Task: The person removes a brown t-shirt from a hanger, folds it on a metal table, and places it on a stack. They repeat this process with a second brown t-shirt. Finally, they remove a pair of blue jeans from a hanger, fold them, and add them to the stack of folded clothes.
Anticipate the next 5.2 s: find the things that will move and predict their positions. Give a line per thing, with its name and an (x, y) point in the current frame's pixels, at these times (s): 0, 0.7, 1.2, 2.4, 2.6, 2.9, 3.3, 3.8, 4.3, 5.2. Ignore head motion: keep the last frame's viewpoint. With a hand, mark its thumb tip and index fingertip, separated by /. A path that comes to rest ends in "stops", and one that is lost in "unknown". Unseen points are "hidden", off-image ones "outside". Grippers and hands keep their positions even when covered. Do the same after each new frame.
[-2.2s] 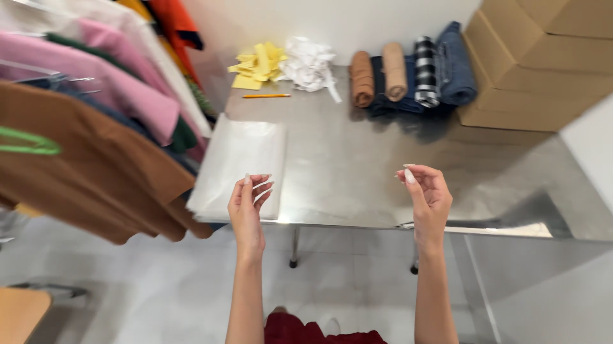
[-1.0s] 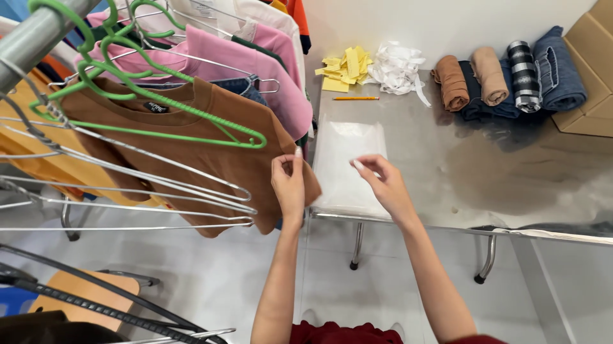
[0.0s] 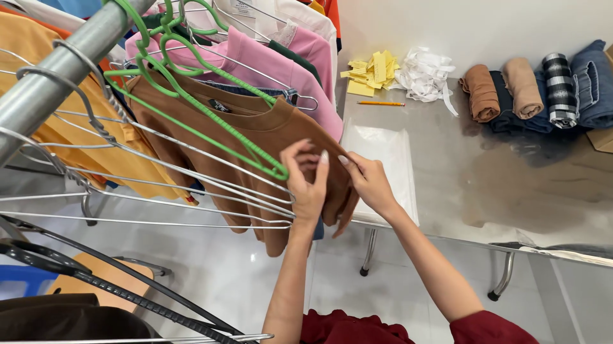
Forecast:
brown long-sleeve t-shirt: (249, 158) (256, 164) (297, 220) (440, 259) (471, 271) (512, 300) (489, 271) (469, 262) (476, 257) (518, 286)
green plastic hanger: (206, 69) (209, 78) (324, 130) (324, 130) (324, 130) hidden hidden hidden hidden hidden
left hand: (325, 156)/(306, 141) (318, 130)/(297, 144) (310, 170)/(298, 187) (559, 236)/(533, 219) (596, 251)/(567, 218) outside/(596, 265) (485, 252)/(494, 246) (467, 235)/(468, 231) (545, 204)/(516, 204) (571, 266)/(572, 253)
right hand: (344, 159)/(342, 173) (332, 175)/(321, 172) (331, 212)/(334, 223) (556, 261)/(520, 233) (585, 268)/(574, 256) (601, 266)/(608, 266) outside outside outside outside

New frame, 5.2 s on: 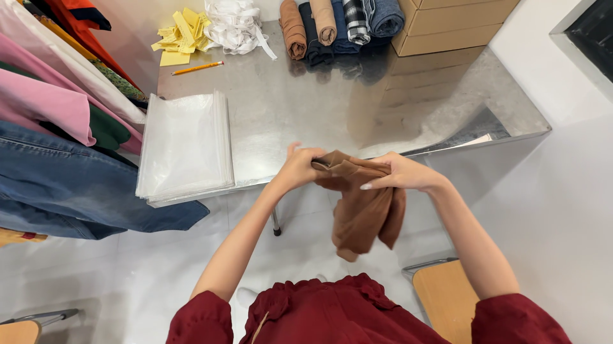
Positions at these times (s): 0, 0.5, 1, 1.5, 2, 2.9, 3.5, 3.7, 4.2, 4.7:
brown long-sleeve t-shirt: (362, 201) (348, 183) (353, 177) (349, 164) (343, 150) (330, 112) (335, 120) stops
left hand: (330, 177)/(330, 165) (348, 158)/(340, 152) (324, 157)/(326, 152) (321, 131)/(326, 121) (314, 109)/(315, 102) (294, 45)/(298, 34) (303, 76)/(308, 80) (304, 81)/(299, 78) (308, 99)/(303, 80) (302, 91)/(303, 86)
right hand: (365, 189)/(352, 177) (413, 163)/(416, 163) (408, 144)/(399, 139) (394, 133)/(391, 132) (377, 110)/(375, 109) (350, 51)/(350, 51) (358, 79)/(356, 73) (363, 86)/(357, 79) (347, 53)/(340, 58) (348, 85)/(346, 70)

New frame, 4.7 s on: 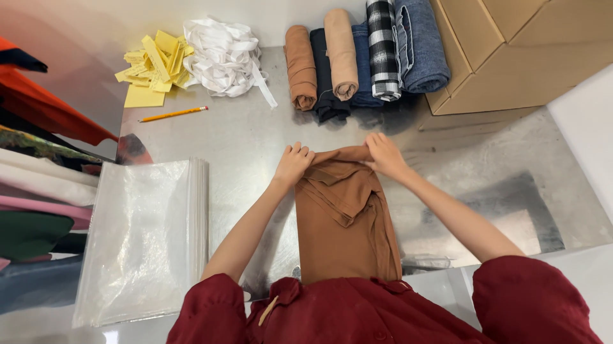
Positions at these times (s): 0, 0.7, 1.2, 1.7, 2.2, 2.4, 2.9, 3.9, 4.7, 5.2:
brown long-sleeve t-shirt: (343, 215) (345, 211) (345, 212) (345, 226) (340, 232) (339, 232) (343, 246) (344, 262) (344, 246) (355, 215)
left hand: (306, 163)/(308, 158) (315, 175)/(309, 147) (314, 180)/(318, 161) (314, 186)/(316, 191) (326, 214)/(316, 181) (321, 217)/(317, 192) (317, 234)/(319, 227) (337, 265)/(325, 244) (327, 227)/(324, 197) (327, 173)/(328, 162)
right hand: (365, 163)/(366, 147) (365, 174)/(363, 155) (370, 178)/(361, 157) (371, 198)/(361, 173) (371, 194)/(366, 186) (364, 218)/(364, 199) (367, 246)/(366, 210) (369, 267)/(370, 230) (371, 239)/(362, 205) (369, 184)/(364, 158)

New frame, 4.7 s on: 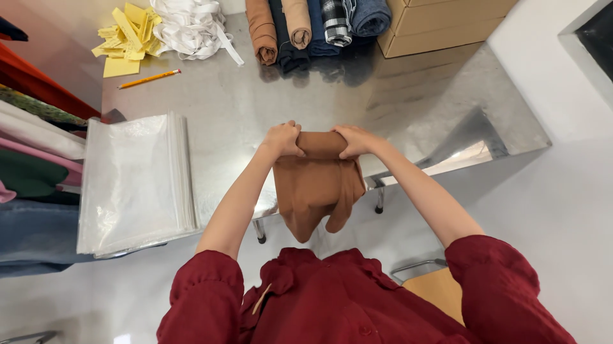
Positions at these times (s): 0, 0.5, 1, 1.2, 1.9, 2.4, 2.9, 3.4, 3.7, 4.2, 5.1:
brown long-sleeve t-shirt: (318, 172) (329, 152) (331, 140) (328, 139) (322, 137) (320, 133) (321, 137) (320, 136) (313, 123) (311, 123) (307, 117)
left hand: (302, 158)/(297, 133) (300, 118)/(298, 105) (315, 115)/(299, 89) (313, 112)/(301, 86) (311, 116)/(305, 98) (314, 117)/(312, 86) (306, 111)/(310, 101) (307, 124)/(309, 105) (297, 104)/(303, 92) (299, 122)/(296, 89) (295, 116)/(297, 96)
right hand: (340, 159)/(329, 132) (339, 124)/(330, 98) (344, 108)/(332, 87) (344, 109)/(334, 86) (334, 112)/(329, 87) (337, 110)/(329, 88) (334, 125)/(327, 97) (331, 120)/(323, 99) (325, 117)/(319, 88) (327, 123)/(319, 98) (315, 112)/(312, 88)

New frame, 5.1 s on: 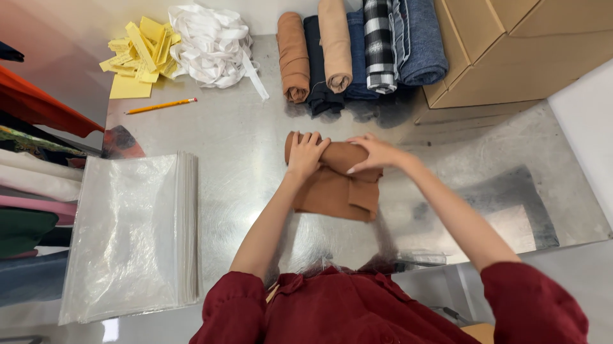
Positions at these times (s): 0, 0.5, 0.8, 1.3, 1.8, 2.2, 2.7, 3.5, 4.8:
brown long-sleeve t-shirt: (335, 172) (323, 172) (315, 169) (319, 170) (317, 158) (323, 161) (320, 155) (298, 133) (313, 25)
left hand: (320, 163)/(325, 143) (305, 175)/(305, 149) (305, 181)/(296, 146) (310, 180)/(304, 149) (313, 174)/(312, 142) (307, 174)/(287, 143) (324, 158)/(296, 173) (323, 139)/(298, 137) (308, 27)/(291, 26)
right hand: (348, 176)/(346, 141) (344, 177)/(338, 145) (338, 172)/(330, 147) (338, 187)/(327, 151) (334, 174)/(335, 151) (348, 181)/(347, 156) (338, 179)/(344, 152) (305, 173)/(322, 139) (342, 146)/(349, 118)

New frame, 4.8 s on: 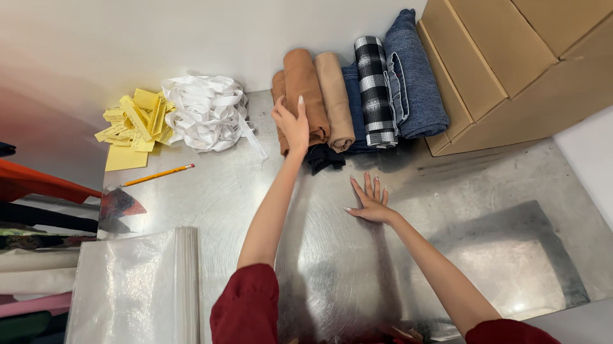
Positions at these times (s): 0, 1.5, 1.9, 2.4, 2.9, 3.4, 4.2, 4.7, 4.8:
blue jeans: (34, 334) (34, 334) (34, 334) (34, 334) (34, 334) (34, 334) outside outside outside
left hand: (300, 98)/(283, 96) (291, 314)/(289, 307) outside outside outside outside outside outside outside
right hand: (345, 210)/(350, 178) (386, 290)/(382, 277) (348, 334)/(340, 312) outside outside outside outside outside outside

